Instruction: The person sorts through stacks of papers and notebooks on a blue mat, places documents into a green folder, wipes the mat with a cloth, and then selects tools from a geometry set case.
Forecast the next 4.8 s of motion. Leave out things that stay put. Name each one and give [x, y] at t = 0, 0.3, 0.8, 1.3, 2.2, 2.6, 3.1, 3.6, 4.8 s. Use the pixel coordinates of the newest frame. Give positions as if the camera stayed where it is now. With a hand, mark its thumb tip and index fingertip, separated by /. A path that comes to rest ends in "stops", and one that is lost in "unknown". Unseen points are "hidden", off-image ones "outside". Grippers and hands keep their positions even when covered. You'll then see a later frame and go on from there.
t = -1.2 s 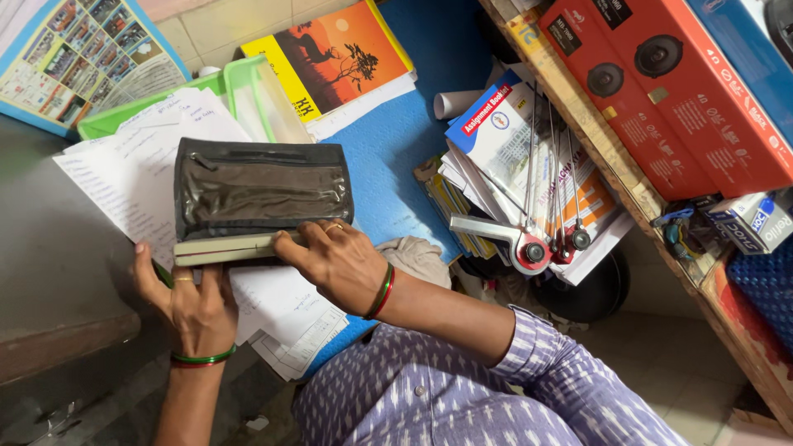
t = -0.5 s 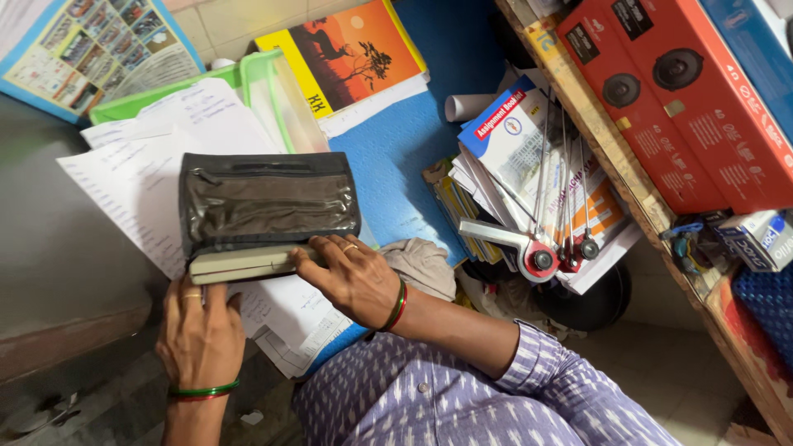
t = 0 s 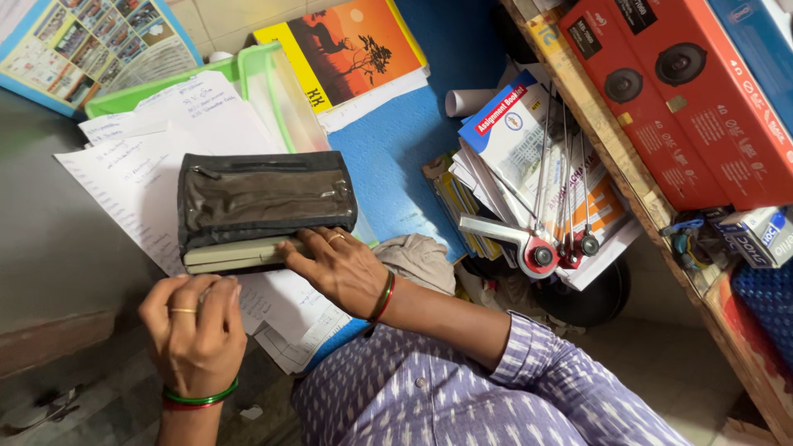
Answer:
dark grey pouch with clear-pocket flap: [266, 204] [279, 204] [271, 197] [272, 205] [274, 206] [277, 222] [279, 227] [282, 229] [406, 264]
beige geometry set case: [244, 254] [260, 249] [262, 251] [273, 252] [283, 256] [277, 263] [279, 266] [286, 264] hidden
left hand: [234, 287]/[226, 279] [231, 263]/[188, 229] [239, 266]/[223, 246] [224, 256]/[228, 247] [235, 256]/[184, 237] [239, 269]/[221, 250] [235, 268]/[222, 255] [241, 266]/[233, 260] [362, 283]/[358, 250]
right hand: [310, 266]/[283, 240] [329, 257]/[294, 236] [329, 252]/[296, 231] [329, 253]/[312, 226] [340, 240]/[342, 218] [338, 247]/[334, 232] [338, 252]/[334, 245] [334, 268]/[330, 243] [484, 176]/[463, 163]

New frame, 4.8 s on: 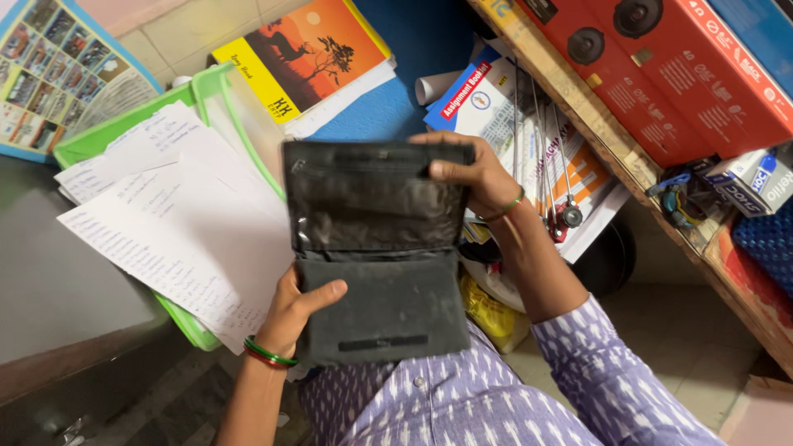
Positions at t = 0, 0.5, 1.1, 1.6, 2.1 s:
dark grey pouch with clear-pocket flap: [378, 266] [367, 309] [375, 311] [316, 254] [212, 226]
left hand: [338, 290]/[332, 258] [314, 305]/[325, 292] [294, 324]/[316, 299] [264, 256]/[235, 202] [223, 179]/[169, 145]
right hand: [440, 168]/[420, 157] [440, 318]/[396, 318] [437, 335]/[406, 327] [383, 268]/[373, 217] [254, 266]/[273, 234]

